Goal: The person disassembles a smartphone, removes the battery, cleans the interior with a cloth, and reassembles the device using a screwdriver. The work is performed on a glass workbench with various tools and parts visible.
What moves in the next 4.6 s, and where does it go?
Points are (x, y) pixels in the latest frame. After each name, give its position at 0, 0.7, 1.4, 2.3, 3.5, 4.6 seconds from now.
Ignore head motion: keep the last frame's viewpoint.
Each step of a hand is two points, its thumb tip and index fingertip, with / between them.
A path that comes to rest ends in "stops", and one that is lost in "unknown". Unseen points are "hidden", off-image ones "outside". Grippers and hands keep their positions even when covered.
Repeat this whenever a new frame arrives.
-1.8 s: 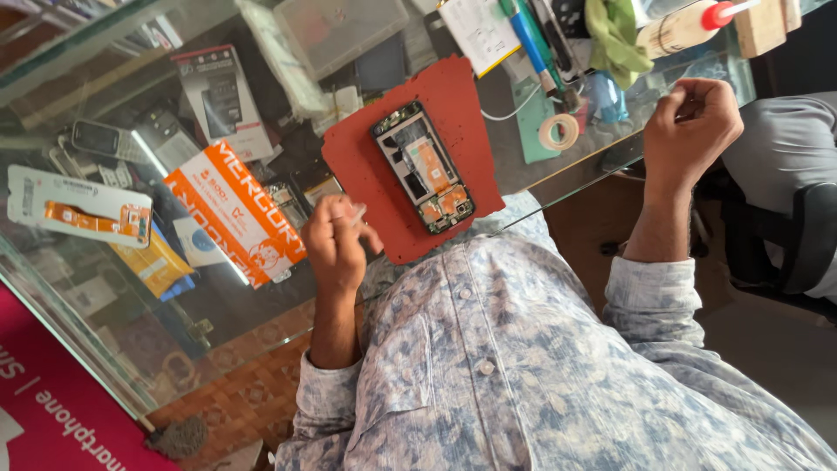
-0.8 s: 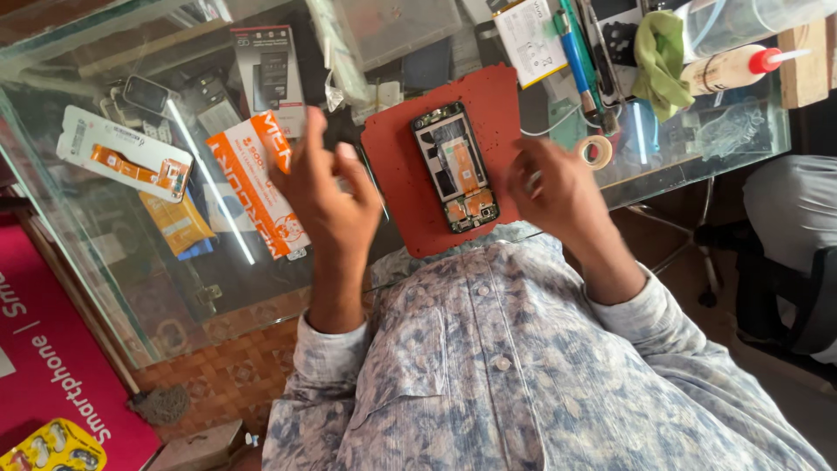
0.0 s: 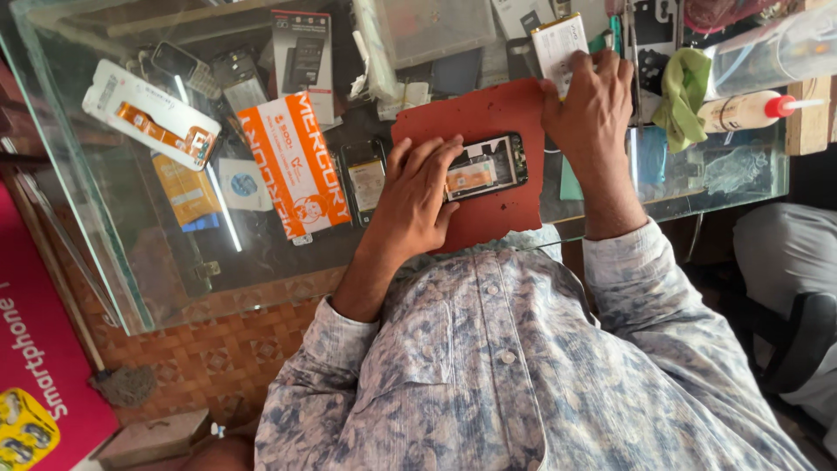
white phone battery: (561, 52) (556, 50) (522, 131) (473, 169) (471, 166) (477, 173)
left hand: (455, 204)/(455, 145) (425, 185)/(409, 139) (435, 184)/(419, 137) (435, 188)/(424, 140) (439, 182)/(445, 162) (438, 181)/(445, 165)
right hand: (549, 83)/(575, 62) (554, 99)/(575, 73) (536, 173)/(540, 147) (489, 203)/(483, 171) (470, 137)/(475, 119) (437, 149)/(449, 122)

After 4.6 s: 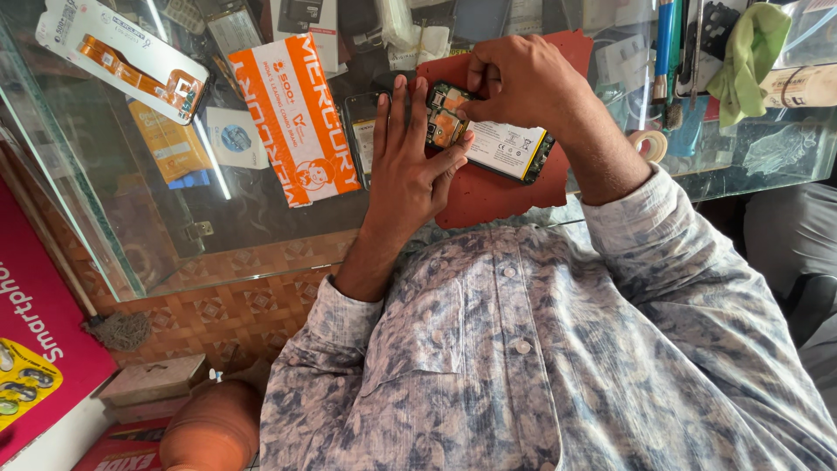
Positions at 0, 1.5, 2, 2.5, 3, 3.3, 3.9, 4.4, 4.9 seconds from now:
left hand: (466, 154)/(474, 136) (464, 156)/(463, 127) (467, 156)/(411, 93) (468, 154)/(407, 91) (470, 153)/(404, 91) (473, 154)/(411, 90) stops
right hand: (465, 115)/(481, 85) (481, 106)/(483, 86) (482, 105)/(481, 86) (475, 118)/(486, 88) (470, 120)/(486, 88) (481, 114)/(490, 86) (482, 123)/(487, 88) (479, 114)/(490, 85) (471, 116)/(484, 83)

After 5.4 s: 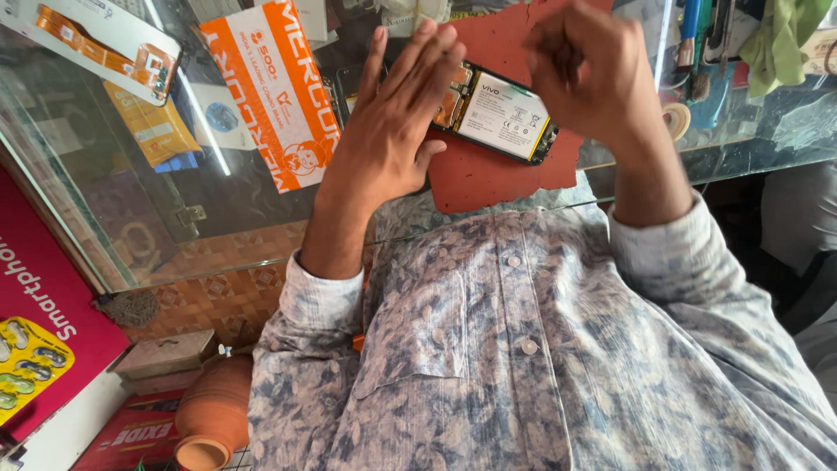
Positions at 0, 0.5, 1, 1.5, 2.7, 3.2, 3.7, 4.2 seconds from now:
opened smartphone: (489, 110) (501, 108) (492, 84) (499, 116) stops
left hand: (444, 147)/(453, 48) (460, 140)/(455, 38) (473, 91)/(471, 22) (500, 62)/(491, 62) stops
right hand: (538, 55)/(540, 52) (524, 139)/(511, 88) (509, 131)/(510, 84) (535, 114)/(531, 118) (526, 110)/(528, 118) stops

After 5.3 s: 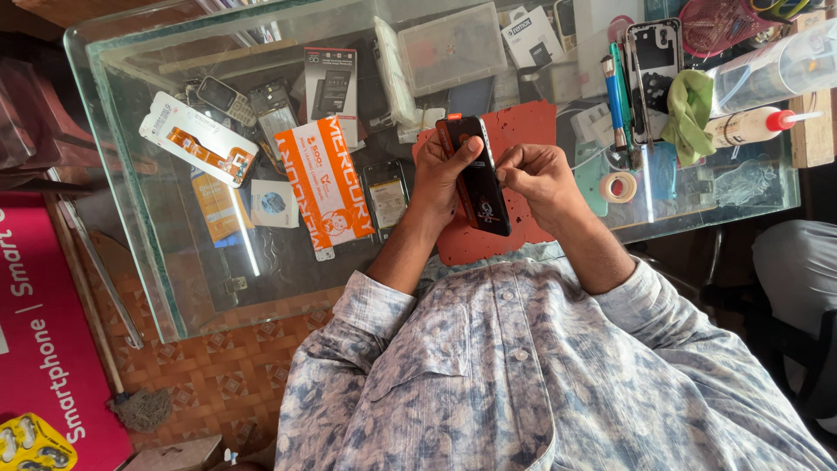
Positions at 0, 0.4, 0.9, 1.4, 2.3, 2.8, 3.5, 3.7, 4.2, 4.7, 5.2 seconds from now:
opened smartphone: (477, 175) (477, 176) (477, 175) (476, 176) (459, 143) (513, 157) (520, 192) (516, 192) (507, 188) (522, 190) (491, 187)
white phone battery: hidden hidden hidden hidden hidden hidden hidden hidden (513, 189) (532, 190) (508, 183)
green cloth: (689, 115) (689, 115) (689, 115) (689, 115) (689, 115) (689, 115) (689, 115) (689, 115) (689, 115) (689, 115) (690, 71)
left hand: (476, 143)/(470, 140) (474, 142)/(469, 139) (475, 141)/(470, 141) (473, 143)/(473, 139) (403, 129)/(432, 119) (414, 155)/(424, 122) (508, 200)/(511, 175) (507, 202)/(509, 177) (525, 252)/(515, 168) (523, 226)/(525, 183) (505, 215)/(503, 177)
right hand: (502, 173)/(505, 179) (502, 174)/(504, 178) (503, 175)/(504, 179) (503, 175)/(503, 179) (505, 170)/(518, 161) (548, 162)/(565, 147) (531, 185)/(552, 164) (530, 191)/(537, 155) (551, 182)/(545, 181) (572, 198)/(559, 188) (667, 106)/(670, 78)

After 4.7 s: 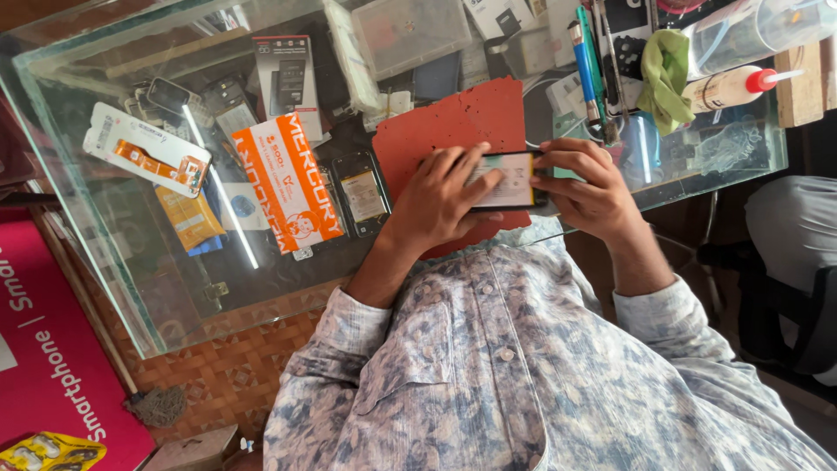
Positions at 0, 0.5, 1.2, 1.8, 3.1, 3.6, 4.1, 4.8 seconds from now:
opened smartphone: (494, 181) (463, 177) stops
white phone battery: (504, 181) (478, 174) (475, 177) (477, 177) (475, 177) stops
thin metal pry tool: hidden hidden hidden (710, 69) (656, 31) (430, 158) (394, 158) (407, 169)
green cloth: (664, 80) (664, 33) (675, 34) (667, 65) stops
left hand: (499, 218)/(497, 173) (481, 206)/(474, 167) (481, 209)/(476, 167) (483, 208)/(475, 170) (484, 210)/(472, 166) (421, 147)/(430, 140) (371, 149)/(380, 144) (420, 168)/(434, 148)
right hand: (548, 184)/(531, 177) (643, 71)/(645, 40) (622, 72)/(631, 77) (717, 43)/(714, 47) (676, 40)/(653, 40) (513, 156)/(484, 178) (497, 161)/(484, 162) (510, 128)/(498, 116)

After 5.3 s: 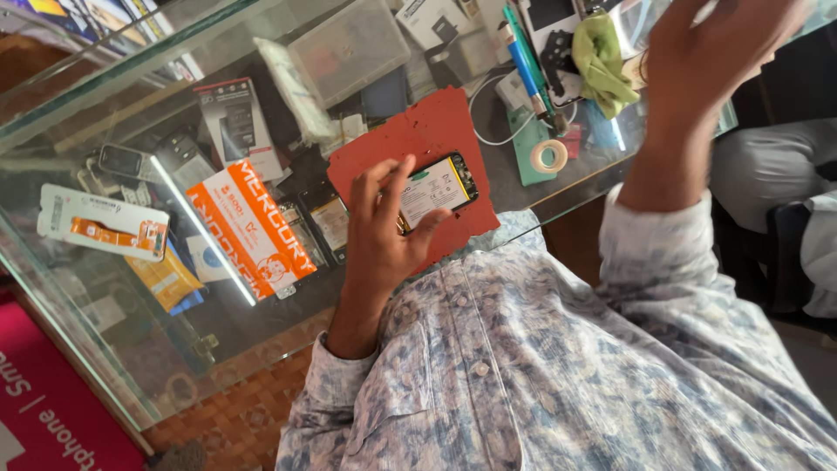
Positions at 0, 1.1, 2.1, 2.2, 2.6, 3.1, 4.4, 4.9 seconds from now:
phone back frame: (560, 46) (560, 46) (560, 46) (560, 46) (560, 46) (560, 46) (496, 62) (342, 163)
green cloth: (603, 64) (599, 31) (615, 25) (612, 23) (611, 24) (602, 37) (613, 61) (613, 61)
glue bottle with red cap: (636, 71) (636, 71) (685, 44) (683, 43) (685, 40) (684, 42) (671, 55) (671, 55)
left hand: (449, 209)/(408, 156) (413, 201)/(386, 178) (402, 200)/(385, 180) (401, 200)/(384, 181) (400, 199)/(383, 180) (400, 200)/(384, 182) (387, 204)/(374, 183) (343, 200)/(324, 186)
right hand: outside (605, 54)/(606, 35) (564, 107)/(615, 67) (556, 102)/(617, 57) (556, 101)/(626, 57) (556, 105)/(617, 55) (521, 115)/(524, 29) (395, 178)/(326, 126)

